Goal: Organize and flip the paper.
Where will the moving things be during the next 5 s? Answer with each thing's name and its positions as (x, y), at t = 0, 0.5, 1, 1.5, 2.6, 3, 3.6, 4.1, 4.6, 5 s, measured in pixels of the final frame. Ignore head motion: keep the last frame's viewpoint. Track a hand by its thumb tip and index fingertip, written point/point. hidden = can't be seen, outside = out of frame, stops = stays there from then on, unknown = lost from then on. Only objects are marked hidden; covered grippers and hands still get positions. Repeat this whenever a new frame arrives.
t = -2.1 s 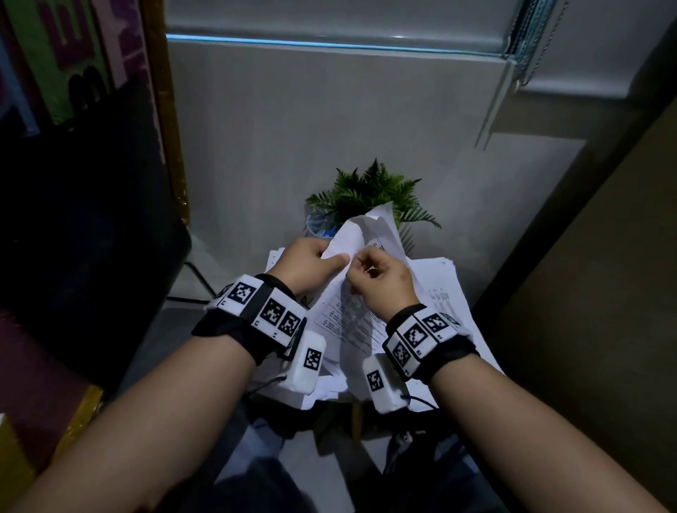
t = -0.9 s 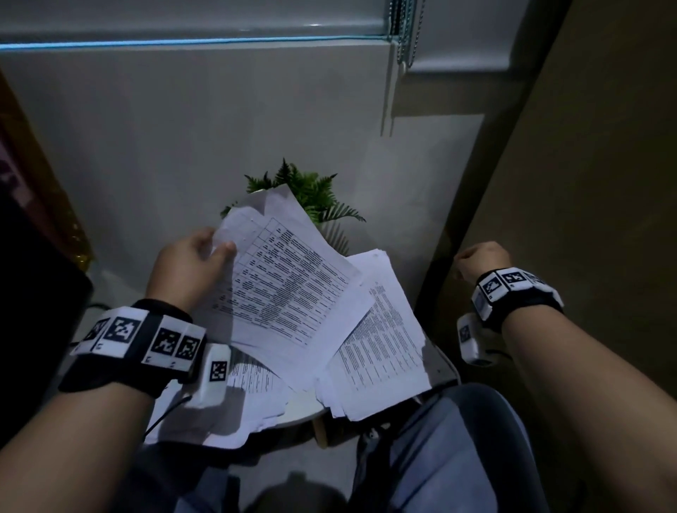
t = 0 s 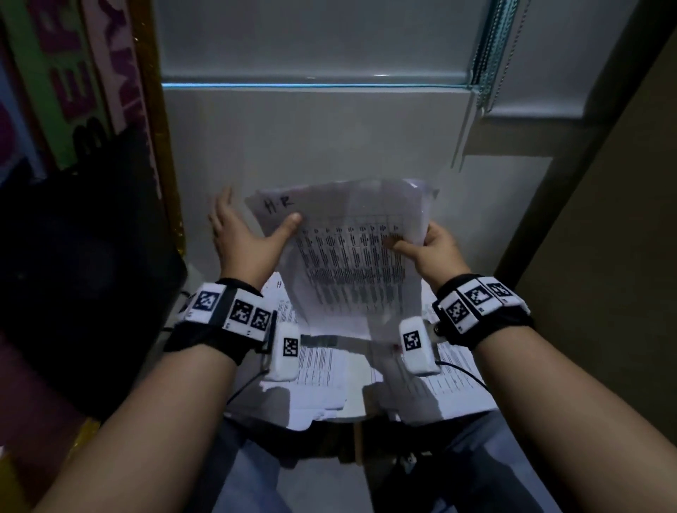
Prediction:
printed paper set marked H.R: (347, 257) (341, 262) (332, 290) (340, 279) (325, 299) (336, 297) (335, 295) (344, 300) (338, 282) (352, 273)
left hand: (298, 216)/(235, 190) (279, 245)/(277, 262) (292, 273)/(270, 266) (326, 251)/(312, 229) (264, 288)/(257, 292) (267, 294)/(268, 290) (273, 300)/(253, 277) (333, 284)/(341, 236) (323, 247)/(325, 248) (295, 254)/(298, 244)
right hand: (384, 247)/(391, 229) (387, 244)/(392, 253) (371, 269)/(389, 251) (380, 250)/(373, 233) (393, 288)/(406, 297) (404, 286)/(410, 278) (397, 294)/(403, 286) (398, 294)/(399, 286) (398, 268)/(417, 249) (391, 260)/(403, 250)

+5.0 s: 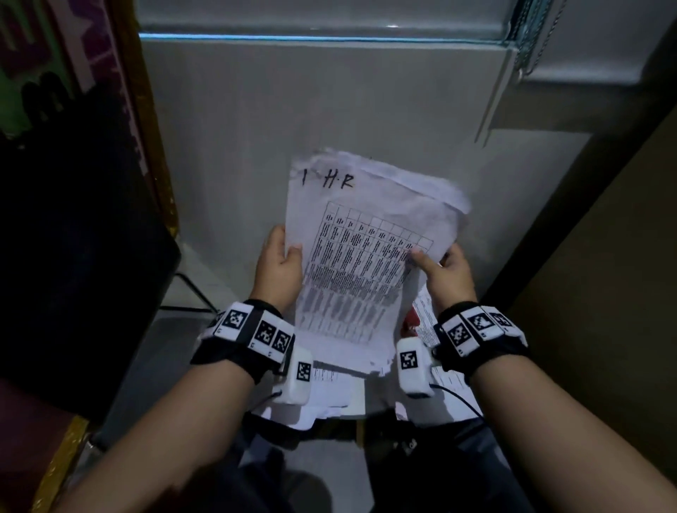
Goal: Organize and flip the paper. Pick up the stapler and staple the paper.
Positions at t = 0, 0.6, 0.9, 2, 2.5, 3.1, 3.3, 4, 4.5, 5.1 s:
printed paper set marked H.R: (362, 264) (346, 273) (339, 273) (334, 280) (331, 292) (328, 300) (327, 330) (321, 341) (322, 338) (342, 333)
red stapler: (411, 319) (411, 319) (411, 319) (411, 319) (411, 319) (406, 307) (404, 304) (400, 296) (410, 259) (444, 251)
left hand: (297, 242)/(300, 231) (300, 245)/(282, 231) (285, 227)/(275, 219) (248, 273)/(243, 260) (242, 282)/(237, 276) (249, 296)/(242, 286) (256, 282)/(226, 256) (337, 276)/(341, 259) (340, 274)/(347, 259) (365, 263)/(378, 240)
right hand: (407, 250)/(420, 239) (396, 244)/(409, 232) (400, 237)/(423, 210) (416, 258)/(418, 248) (411, 279)/(416, 271) (408, 283)/(412, 272) (403, 285)/(401, 274) (395, 294)/(411, 289) (402, 266)/(416, 262) (427, 216)/(449, 221)

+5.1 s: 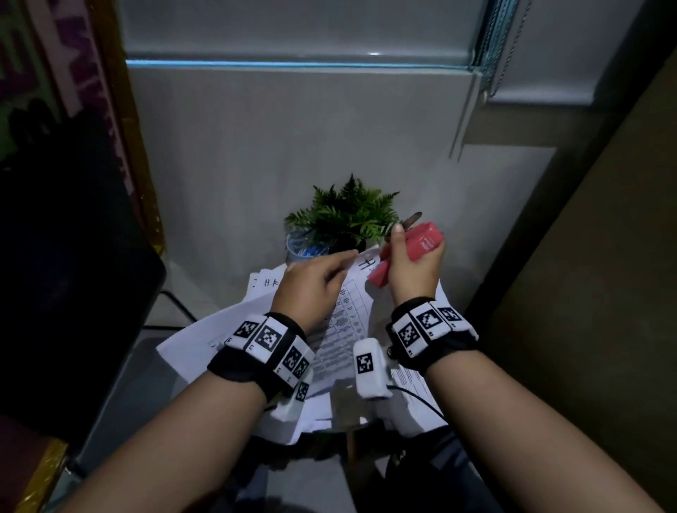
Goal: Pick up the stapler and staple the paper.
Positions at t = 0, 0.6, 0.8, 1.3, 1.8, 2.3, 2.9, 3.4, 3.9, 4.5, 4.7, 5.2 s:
printed paper set marked H.R: (323, 338) (339, 359) (327, 365) (341, 345) (338, 372) (332, 351) (349, 286) (410, 337) (406, 313) stops
printed paper set marked H.R: (268, 288) (268, 288) (268, 288) (268, 288) (268, 288) (268, 288) (268, 288) (268, 288) (268, 288) (279, 336) (278, 334) (323, 326)
red stapler: (407, 252) (428, 248) (425, 244) (440, 234) (419, 249) (441, 238) (415, 298) (444, 311) (432, 321) (375, 322) (368, 332) (375, 329)
left hand: (344, 270)/(355, 248) (366, 314)/(363, 276) (345, 321)/(343, 320) (344, 292)/(346, 289) (371, 289)/(359, 299) (333, 279)/(332, 281) (300, 238)/(309, 225) (271, 317)/(267, 320) (265, 338)/(235, 329) (229, 312)/(233, 310) (233, 309)/(239, 305) (251, 320)/(248, 305)
right hand: (400, 225)/(422, 230) (421, 203)/(408, 230) (416, 198)/(411, 227) (452, 186)/(429, 215) (417, 200)/(403, 234) (469, 199)/(449, 213) (416, 255)/(396, 271) (435, 280)/(439, 291) (420, 291)/(433, 315) (365, 292)/(368, 310) (358, 299)/(360, 316) (368, 285)/(364, 308)

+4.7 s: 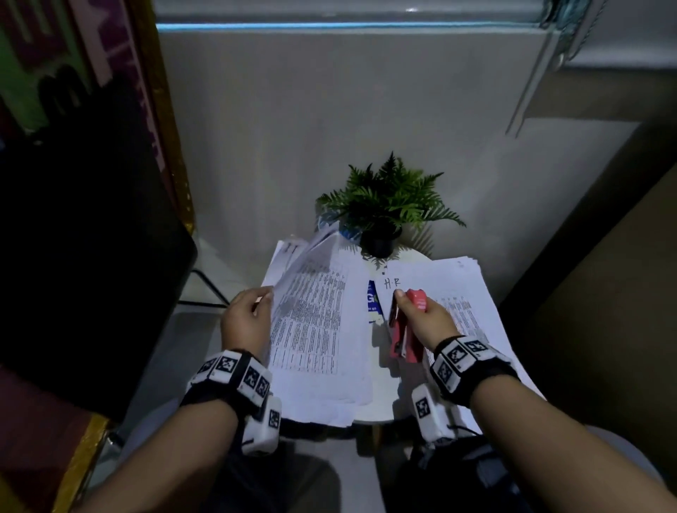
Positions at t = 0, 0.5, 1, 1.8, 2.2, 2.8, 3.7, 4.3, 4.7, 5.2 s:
printed paper set marked H.R: (312, 323) (375, 366) (380, 362) (356, 340) (356, 338) (360, 338) (366, 334) (374, 334) stops
red stapler: (408, 326) (419, 327) (402, 324) (352, 311) (349, 309) (354, 309) (368, 313) (374, 304) stops
left hand: (266, 295)/(272, 291) (285, 308)/(282, 293) (321, 351)/(322, 345) (341, 347)/(337, 311) (342, 349)/(340, 311) (342, 350)/(337, 312) (341, 350)/(337, 314) (359, 353)/(354, 306) stops
right hand: (398, 290)/(398, 307) (412, 277)/(405, 300) (382, 313)/(398, 316) (348, 316)/(363, 312) (344, 317)/(360, 309) (351, 315)/(363, 309) (366, 319)/(379, 313) (372, 308)/(385, 304) stops

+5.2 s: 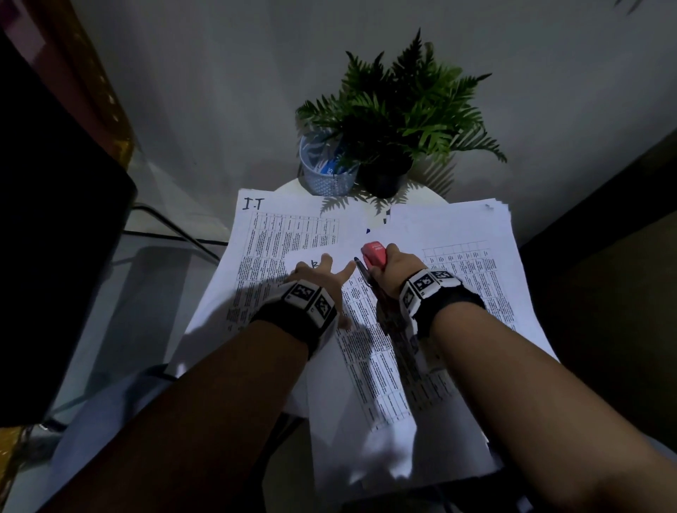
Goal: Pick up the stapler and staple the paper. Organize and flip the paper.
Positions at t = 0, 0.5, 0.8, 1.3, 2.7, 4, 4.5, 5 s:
printed paper set marked H.R: (381, 354) (381, 356) (383, 357) (386, 356) (355, 356) (377, 339) (383, 338) (387, 344)
red stapler: (374, 261) (376, 260) (377, 259) (389, 267) (436, 272) stops
left hand: (351, 329)/(353, 261) (352, 328)/(352, 261) (352, 328)/(351, 262) (352, 329)/(351, 262) (299, 309)/(307, 284) (311, 301)/(299, 285) (315, 288)/(288, 249) (323, 284)/(300, 256)
right hand: (372, 265)/(387, 260) (373, 266)/(388, 258) (373, 263)/(386, 260) (384, 270)/(401, 264) (285, 241)/(286, 231) (632, 307)/(620, 303) (564, 283)/(552, 282) (460, 302)/(452, 293)

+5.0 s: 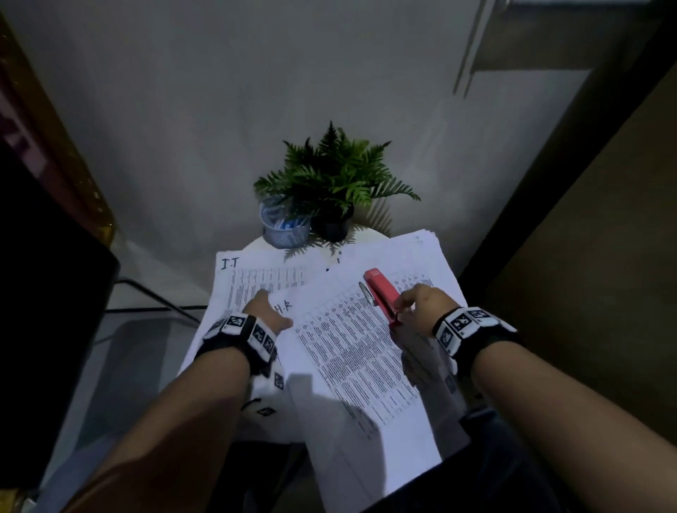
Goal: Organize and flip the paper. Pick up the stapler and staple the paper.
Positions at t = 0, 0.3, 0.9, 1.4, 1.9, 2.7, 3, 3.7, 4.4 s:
printed paper set marked H.R: (354, 365) (319, 321) (316, 266) (312, 285) (307, 293) (289, 289) (298, 288) (299, 322) (301, 320)
red stapler: (383, 295) (382, 296) hidden hidden (389, 350) (389, 350) hidden hidden (379, 279)
left hand: (291, 320)/(270, 301) (257, 264)/(240, 234) (228, 196)/(213, 186) (249, 274)/(215, 254) (250, 243)/(256, 226) (194, 298)/(178, 280) (207, 318)/(189, 307) (233, 270)/(191, 224) (321, 258)/(329, 241)
right hand: (401, 314)/(395, 309) (383, 293)/(390, 273) (363, 229)/(384, 222) (367, 250)/(384, 219) (355, 231)/(360, 146) (387, 273)/(389, 266) (388, 281)/(386, 283) (370, 263)/(370, 255) (372, 274)/(388, 268)

